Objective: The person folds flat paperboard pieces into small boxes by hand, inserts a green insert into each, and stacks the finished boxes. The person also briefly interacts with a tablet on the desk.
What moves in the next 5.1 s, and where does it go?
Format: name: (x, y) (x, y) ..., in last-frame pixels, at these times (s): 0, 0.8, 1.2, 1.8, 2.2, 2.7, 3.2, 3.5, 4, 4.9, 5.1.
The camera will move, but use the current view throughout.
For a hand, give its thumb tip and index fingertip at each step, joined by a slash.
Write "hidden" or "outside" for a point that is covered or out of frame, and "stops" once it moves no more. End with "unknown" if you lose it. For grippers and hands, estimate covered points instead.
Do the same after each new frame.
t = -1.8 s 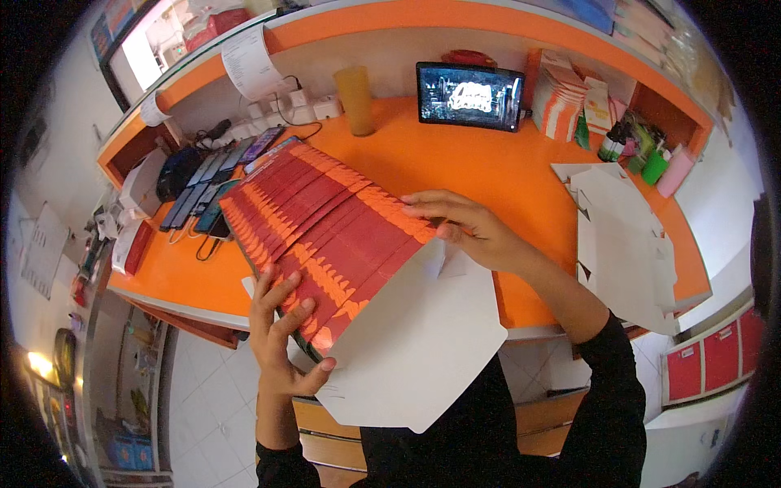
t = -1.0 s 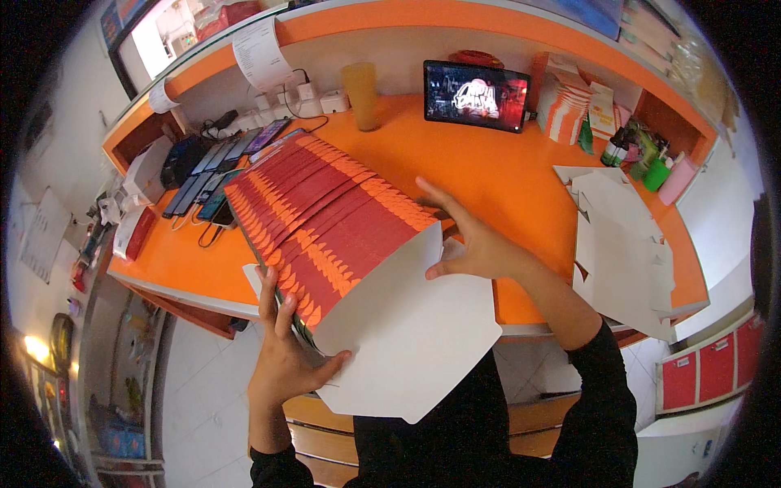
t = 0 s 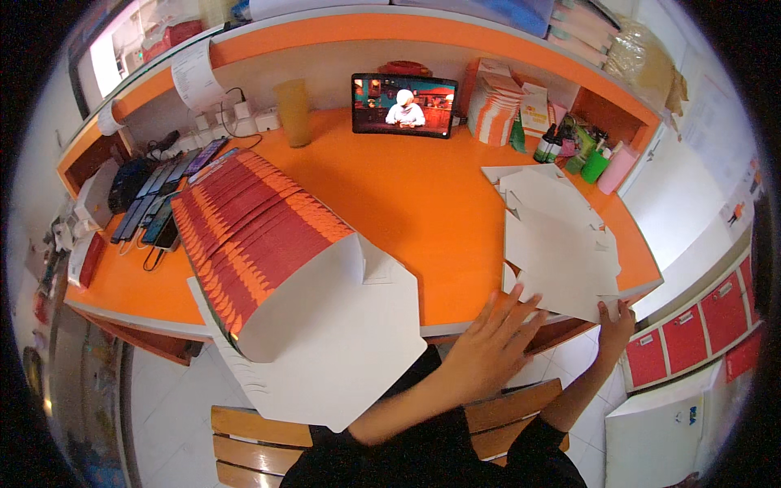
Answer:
red, green and white paperboard box: (559, 244) (547, 220) (534, 218) (587, 202) (546, 269) (580, 237) (541, 264) (554, 274) (535, 276) (533, 277) (530, 284)
left hand: (531, 355)/(547, 312) (555, 279)/(543, 272) (537, 251)/(545, 236) (572, 285)/(579, 262) (527, 291)/(523, 280) (544, 282)/(500, 218) (547, 320)/(559, 309) (556, 309)/(554, 306) (557, 314)/(563, 301) (550, 293)/(546, 311) (547, 284)/(546, 295)
right hand: (602, 307)/(620, 300) (559, 297)/(565, 289) (533, 326)/(553, 268) (647, 274)/(636, 229) (555, 256)/(558, 244) (630, 254)/(622, 243) (651, 241)/(634, 217) (618, 320)/(621, 306) (565, 302)/(567, 293) (549, 323)/(578, 300) (548, 337)/(568, 310)

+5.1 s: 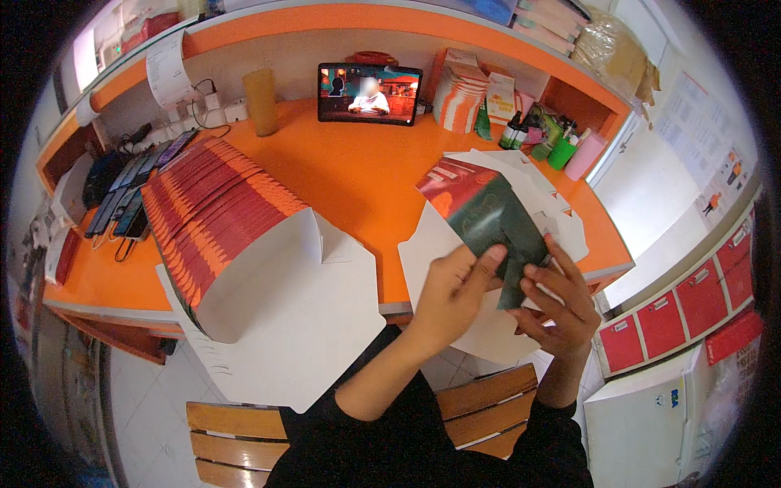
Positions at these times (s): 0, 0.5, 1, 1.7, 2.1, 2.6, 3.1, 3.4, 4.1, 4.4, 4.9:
stack of nested red and orange paperboard boxes: (226, 229) (226, 229) (226, 229) (217, 213) (217, 210) (219, 208) (220, 208) (218, 211) (223, 215) (222, 217) (226, 232)
red, green and white paperboard box: (482, 250) (484, 263) (511, 271) (278, 310) (280, 309) (281, 307) (280, 303) (278, 300) (286, 305) stops
left hand: (503, 254)/(504, 267) (540, 290)/(524, 304) (567, 371)/(586, 322) (226, 339)/(206, 256) (224, 333)/(206, 263) (227, 345)/(205, 266) (236, 352)/(204, 268) (247, 347)/(207, 271) (242, 339)/(204, 270) (242, 337)/(207, 272) (242, 349)/(203, 275)
right hand: (509, 311)/(528, 282) (524, 306)/(549, 292) (572, 286)/(620, 248) (346, 251)/(341, 202) (345, 265)/(338, 216) (348, 271)/(332, 218) (345, 273)/(326, 223) (339, 248)/(320, 225) (332, 274)/(337, 250) (334, 278)/(333, 247) (328, 278)/(327, 236)

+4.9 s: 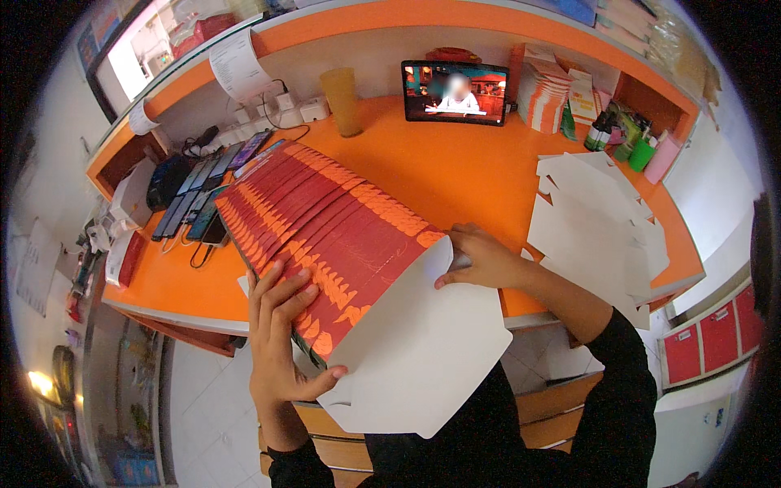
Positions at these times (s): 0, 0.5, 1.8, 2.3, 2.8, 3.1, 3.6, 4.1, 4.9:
red, green and white paperboard box: (594, 232) (594, 232) (592, 244) (595, 238) (598, 236) (598, 236) (622, 233) (619, 221) (627, 193)
left hand: (357, 369)/(315, 294) (346, 370)/(317, 302) (572, 389)/(593, 349) (588, 318)/(590, 294) (592, 309)/(591, 294) (608, 299)/(601, 294) (612, 325)/(617, 307) (626, 242)/(631, 227) (656, 300)/(661, 266)
right hand: (439, 289)/(435, 245) (433, 290)/(434, 243) (628, 311)/(652, 302) (649, 296)/(661, 290) (633, 319)/(645, 311) (618, 306)/(634, 294) (658, 290)/(661, 273) (646, 345)/(651, 281) (691, 303)/(690, 259)

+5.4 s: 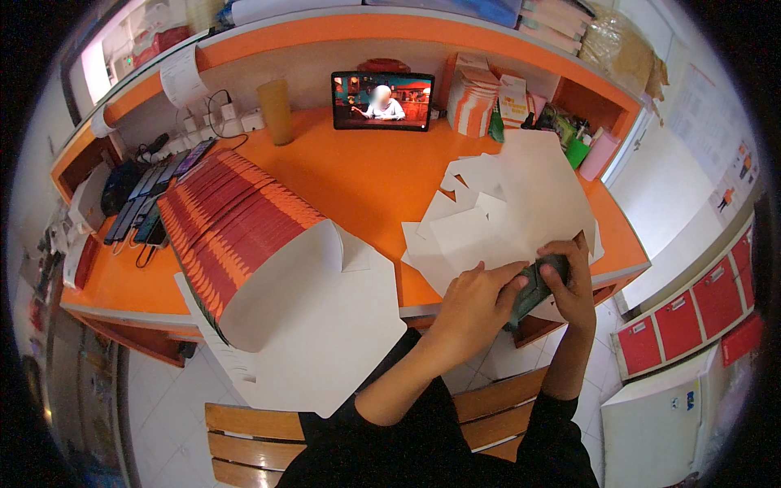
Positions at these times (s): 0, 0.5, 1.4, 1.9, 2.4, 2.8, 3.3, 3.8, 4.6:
red, green and white paperboard box: (519, 226) (523, 225) (502, 260) (510, 252) (505, 262) (513, 239) (507, 258) (500, 266) (428, 323)
left hand: (523, 282)/(524, 266) (552, 295)/(532, 239) (550, 300)/(549, 273) (532, 287)/(537, 285) (540, 295)/(539, 290) (517, 250)/(520, 228) (547, 293)/(544, 291) (549, 283)/(549, 283) (291, 432)/(269, 381)
right hand: (545, 261)/(549, 248) (569, 255)/(566, 240) (576, 304)/(590, 270) (580, 262)/(595, 259) (560, 286)/(579, 264) (516, 315)/(556, 294) (542, 311)/(574, 285) (540, 316)/(565, 304) (504, 259)/(501, 206)

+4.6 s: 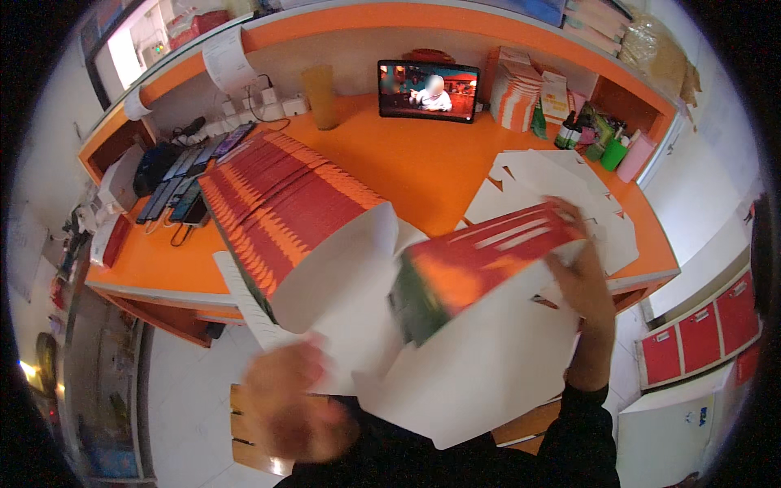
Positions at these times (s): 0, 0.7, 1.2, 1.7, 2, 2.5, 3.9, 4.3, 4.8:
stack of nested red and orange paperboard boxes: (297, 226) (276, 200) (277, 200) (282, 197) (285, 198) (291, 202) (292, 223) stops
red, green and white paperboard box: (476, 311) (373, 298) (370, 302) (368, 306) (369, 306) (377, 307) (360, 299) (358, 298) (366, 303)
red, green and white paperboard box: (561, 195) (561, 195) (561, 195) (561, 195) (561, 195) (561, 195) (561, 195) (561, 195) (542, 219)
left hand: (348, 417)/(328, 363) (255, 271)/(288, 235) (256, 265)/(290, 237) (258, 265)/(291, 238) (257, 267)/(291, 243) (252, 267)/(288, 243) (300, 322)/(276, 270) (302, 321)/(274, 269) (318, 338)/(276, 267)
right hand: (552, 252)/(551, 199) (435, 240)/(416, 192) (421, 243)/(407, 198) (417, 260)/(400, 208) (406, 252)/(403, 225) (410, 273)/(409, 247) (397, 214)/(375, 193) (414, 205)/(407, 195) (578, 299)/(589, 277)

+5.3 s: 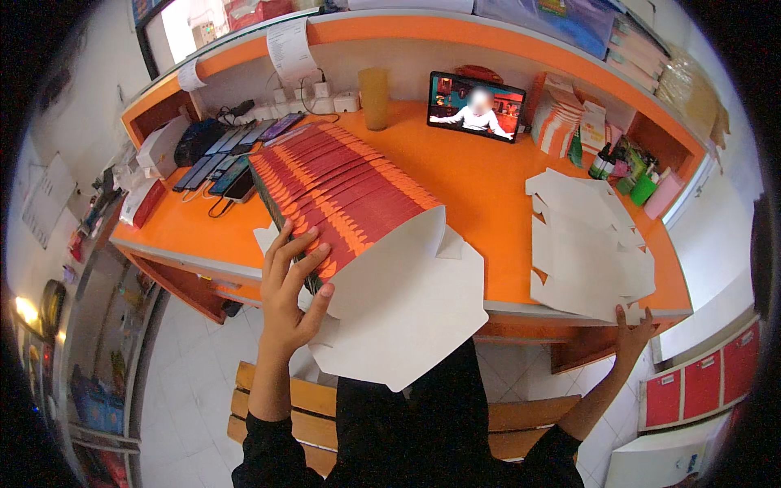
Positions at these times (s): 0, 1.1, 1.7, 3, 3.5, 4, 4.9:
stack of nested red and orange paperboard boxes: (347, 213) (361, 208) stops
red, green and white paperboard box: (397, 293) (411, 284) stops
red, green and white paperboard box: (589, 246) (585, 215) (617, 191) (626, 257) (586, 261) (574, 262) (581, 244)
left hand: (331, 281)/(325, 247) (579, 232)/(587, 236) (627, 292)/(636, 271) (606, 310)/(575, 230) (582, 326)/(602, 303) (582, 302)/(581, 302) (577, 259)/(586, 243)
right hand: (627, 312)/(645, 307) (592, 323)/(600, 284) (636, 308)/(646, 268) (678, 298)/(671, 290) (663, 278)/(648, 249) (602, 300)/(620, 294) (592, 312)/(628, 295)

